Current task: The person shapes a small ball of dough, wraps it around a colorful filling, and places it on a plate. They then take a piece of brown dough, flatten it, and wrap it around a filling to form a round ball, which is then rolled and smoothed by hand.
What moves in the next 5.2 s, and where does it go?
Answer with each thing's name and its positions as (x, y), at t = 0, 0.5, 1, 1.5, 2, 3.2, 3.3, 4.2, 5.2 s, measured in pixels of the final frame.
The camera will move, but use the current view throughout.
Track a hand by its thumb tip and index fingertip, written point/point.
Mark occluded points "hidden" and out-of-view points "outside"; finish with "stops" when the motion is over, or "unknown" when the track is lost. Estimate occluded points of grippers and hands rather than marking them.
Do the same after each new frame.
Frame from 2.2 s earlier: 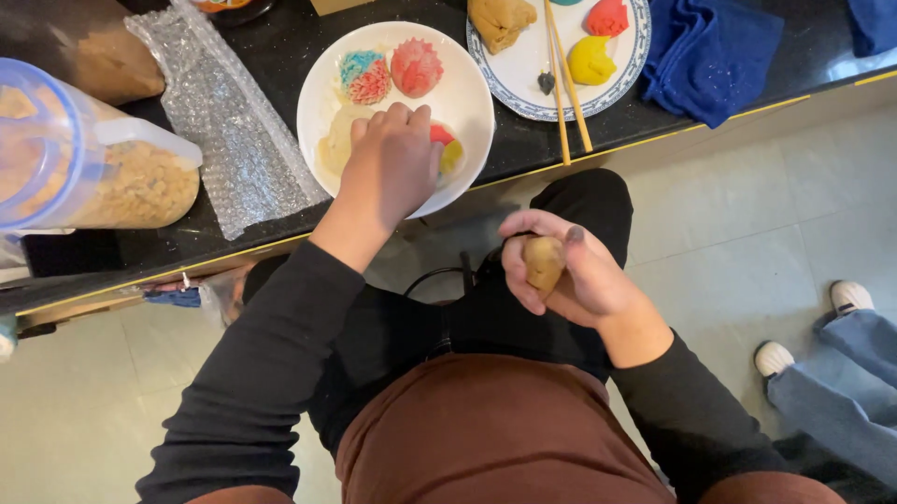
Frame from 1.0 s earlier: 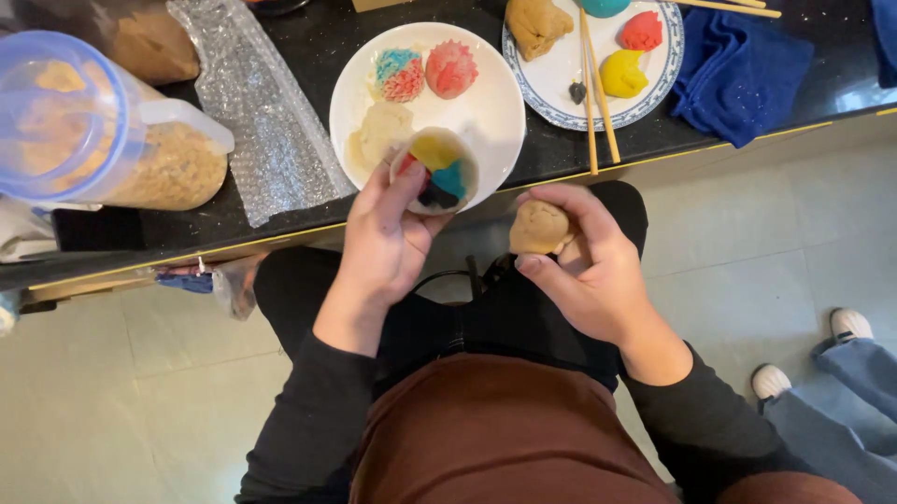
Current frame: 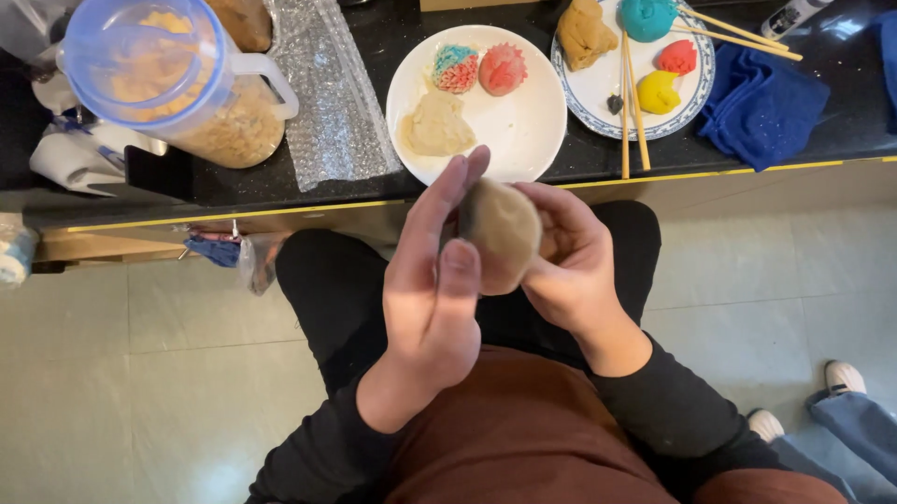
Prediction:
white dough wrapper with colored patches: (500, 235) (442, 234) (484, 214) (466, 267) (459, 242) (458, 263) (474, 269) (483, 267) (424, 282)
brown dough ball: (492, 208) (454, 233) (459, 237) (465, 242) (471, 248) (470, 266) hidden hidden hidden
left hand: (457, 250)/(457, 164) (400, 209)/(456, 189) (425, 219)/(425, 154) (443, 222)/(495, 231) (429, 196)/(488, 183) (440, 212)/(488, 237) (458, 222)/(498, 247) (455, 238)/(499, 246) (443, 230)/(487, 260)
right hand: (498, 252)/(516, 190) (463, 253)/(469, 227) (514, 229)/(512, 189) (475, 287)/(482, 277) (484, 277)/(494, 264) (486, 291)/(483, 260) (487, 275)/(484, 267) (496, 281)/(509, 270) (476, 287)/(469, 287)

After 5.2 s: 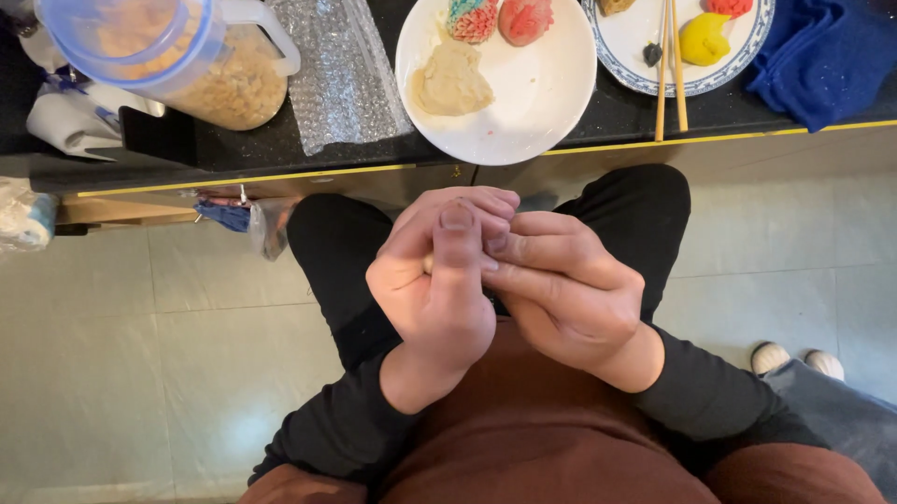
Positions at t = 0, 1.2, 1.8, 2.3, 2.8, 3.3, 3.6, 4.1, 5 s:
white dough wrapper with colored patches: (432, 262) (502, 231) (461, 247) (501, 214) (471, 235) (433, 245) (494, 207) (450, 238) (449, 215)
brown dough ball: hidden hidden (478, 252) hidden hidden hidden hidden hidden (452, 215)
left hand: (451, 206)/(501, 239) (488, 262)/(550, 190) (425, 204)/(474, 230) (480, 224)/(533, 157) (442, 188)/(481, 216) (460, 203)/(488, 214) (539, 267)/(546, 141) (433, 201)/(461, 215) (405, 162)/(441, 181)
right hand: (489, 266)/(481, 267) (538, 234)/(540, 230) (492, 257)/(506, 248) (527, 219)/(526, 213) (484, 250)/(487, 244) (483, 235)/(496, 235) (521, 203)/(504, 203) (463, 255)/(479, 239) (470, 243)/(475, 222)

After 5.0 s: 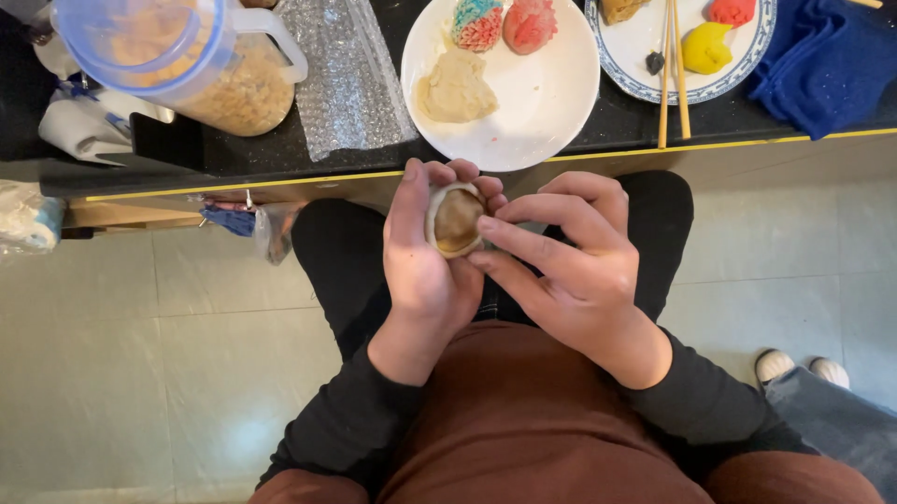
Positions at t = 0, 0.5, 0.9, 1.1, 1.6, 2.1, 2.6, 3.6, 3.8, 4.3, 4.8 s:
white dough wrapper with colored patches: (454, 220) (467, 231) (442, 251) (449, 242) (500, 225) (481, 236) (465, 246) (421, 272) (468, 247) (425, 241) (438, 254)
brown dough ball: (457, 220) (471, 234) hidden hidden hidden hidden (472, 240) hidden hidden (442, 243) hidden
left hand: (411, 167)/(447, 186) (439, 193)/(461, 217) (475, 219)/(492, 232) (486, 211)/(503, 221) (526, 236)/(513, 153) (472, 216)/(500, 242) (445, 212)/(456, 151) (451, 235)/(470, 239) (486, 266)/(506, 205) (374, 195)/(434, 180) (430, 198)/(463, 221)
right hand: (475, 247)/(481, 227) (502, 240)/(499, 234) (486, 241)/(537, 217) (492, 225)/(532, 206) (520, 238)/(459, 193) (485, 271)/(492, 257) (483, 258)/(484, 247) (462, 269)/(469, 248) (482, 247)/(481, 259) (446, 248)/(452, 228) (455, 258)/(451, 250)

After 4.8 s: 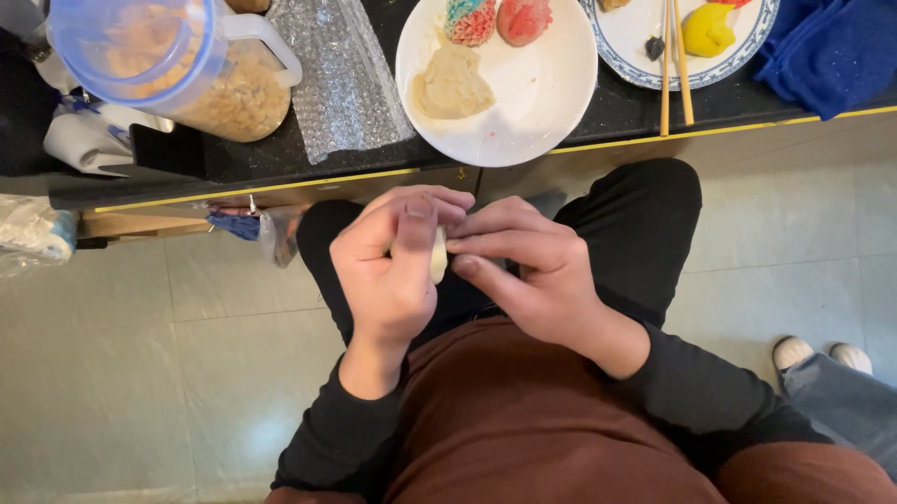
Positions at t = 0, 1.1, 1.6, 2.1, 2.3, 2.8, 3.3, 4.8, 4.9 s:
white dough wrapper with colored patches: (436, 255) (410, 251) (422, 235) (447, 236) (408, 215) (420, 216) (438, 225) (474, 248) (474, 256)
brown dough ball: hidden hidden (430, 236) (424, 219) (421, 211) (430, 223) (439, 235) (467, 258) (467, 268)
left hand: (425, 199)/(460, 221) (430, 210)/(456, 216) (389, 199)/(425, 210) (420, 190)/(460, 210) (370, 187)/(416, 184) (441, 191)/(454, 200) (411, 194)/(427, 182) (451, 191)/(510, 179) (462, 210)/(514, 190)
right hand: (454, 258)/(449, 251) (453, 251)/(454, 242) (464, 241)/(474, 233) (465, 238)/(470, 234) (480, 225)/(483, 220) (468, 236)/(465, 233) (482, 227)/(489, 222) (476, 303)/(492, 220) (485, 301)/(505, 231)

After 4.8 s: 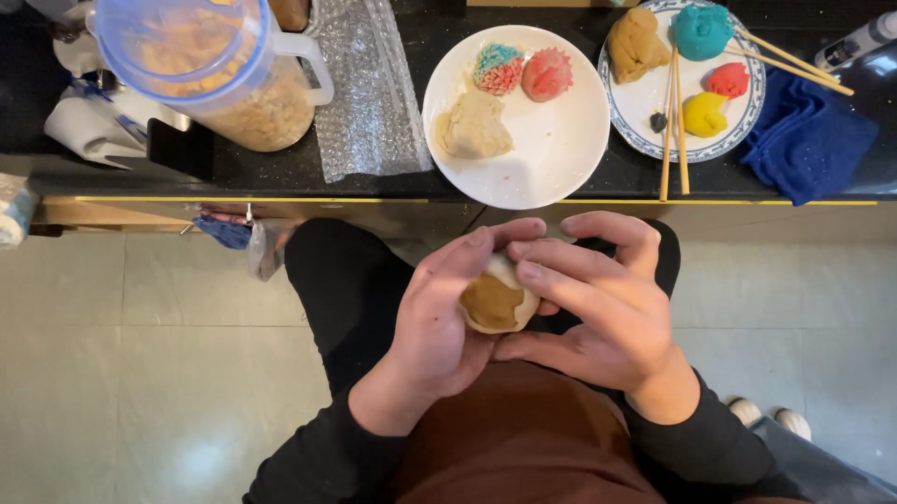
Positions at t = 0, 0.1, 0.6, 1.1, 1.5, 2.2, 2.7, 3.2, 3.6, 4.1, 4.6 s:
white dough wrapper with colored patches: (500, 293) (500, 300) (496, 295) (496, 268) (469, 268) (476, 273) (501, 254) (475, 319) (514, 287) (490, 257) (480, 310)
brown dough ball: (492, 301) (491, 311) (494, 306) hidden hidden (480, 282) hidden hidden hidden hidden hidden
left hand: (485, 235)/(538, 229) (494, 255)/(542, 240) (455, 235)/(533, 236) (468, 299)/(511, 226) (466, 233)/(489, 246) (459, 230)/(489, 233) (510, 258)/(528, 218) (531, 327)/(529, 304) (508, 299)/(548, 237) (458, 231)/(498, 238) (493, 293)/(511, 280)
right hand: (495, 346)/(525, 268) (504, 345)/(536, 280) (518, 328)/(527, 279) (516, 286)/(516, 280) (484, 285)/(484, 277) (495, 288)/(490, 284) (511, 261)/(513, 268) (507, 305)/(520, 293) (525, 288)/(522, 286) (523, 287)/(476, 283) (498, 302)/(507, 304)

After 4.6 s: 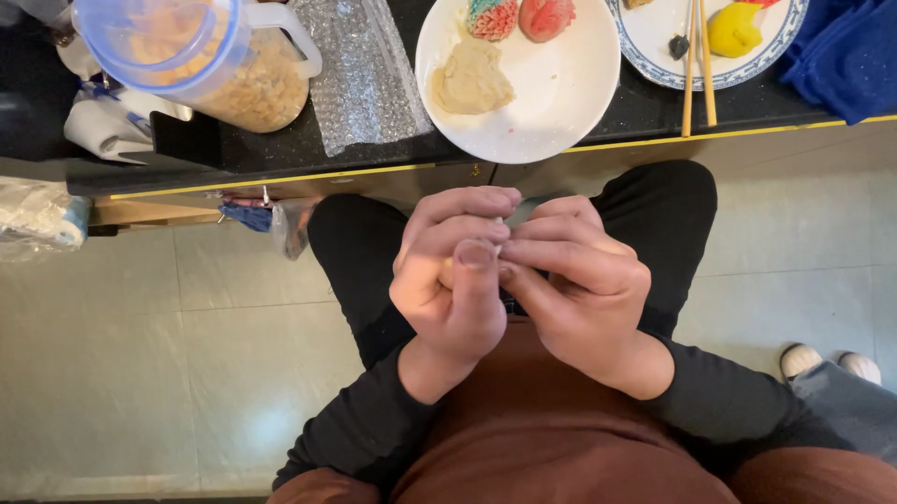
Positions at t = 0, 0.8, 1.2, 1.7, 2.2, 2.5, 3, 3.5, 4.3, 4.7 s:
white dough wrapper with colored patches: (469, 266) (462, 259) (467, 229) (473, 251) (453, 300) (507, 274) (464, 230) (464, 248) (479, 250) (466, 247)
brown dough ball: hidden hidden (469, 240) hidden hidden hidden (479, 235) (467, 255) (484, 264) (470, 261)
left hand: (470, 246)/(496, 231) (472, 227)/(497, 237) (428, 197)/(462, 158) (446, 243)/(491, 225) (496, 298)/(506, 277) (567, 350)/(528, 203) (451, 214)/(474, 174) (433, 216)/(463, 230) (469, 194)/(535, 174) (463, 226)/(492, 171)
right hand: (493, 257)/(502, 258) (501, 252)/(498, 253) (492, 245)/(489, 243) (500, 244)/(505, 249) (502, 282)/(503, 271) (531, 266)/(532, 261) (496, 239)/(497, 229) (499, 252)/(510, 247) (512, 247)/(508, 222) (548, 238)/(543, 209)

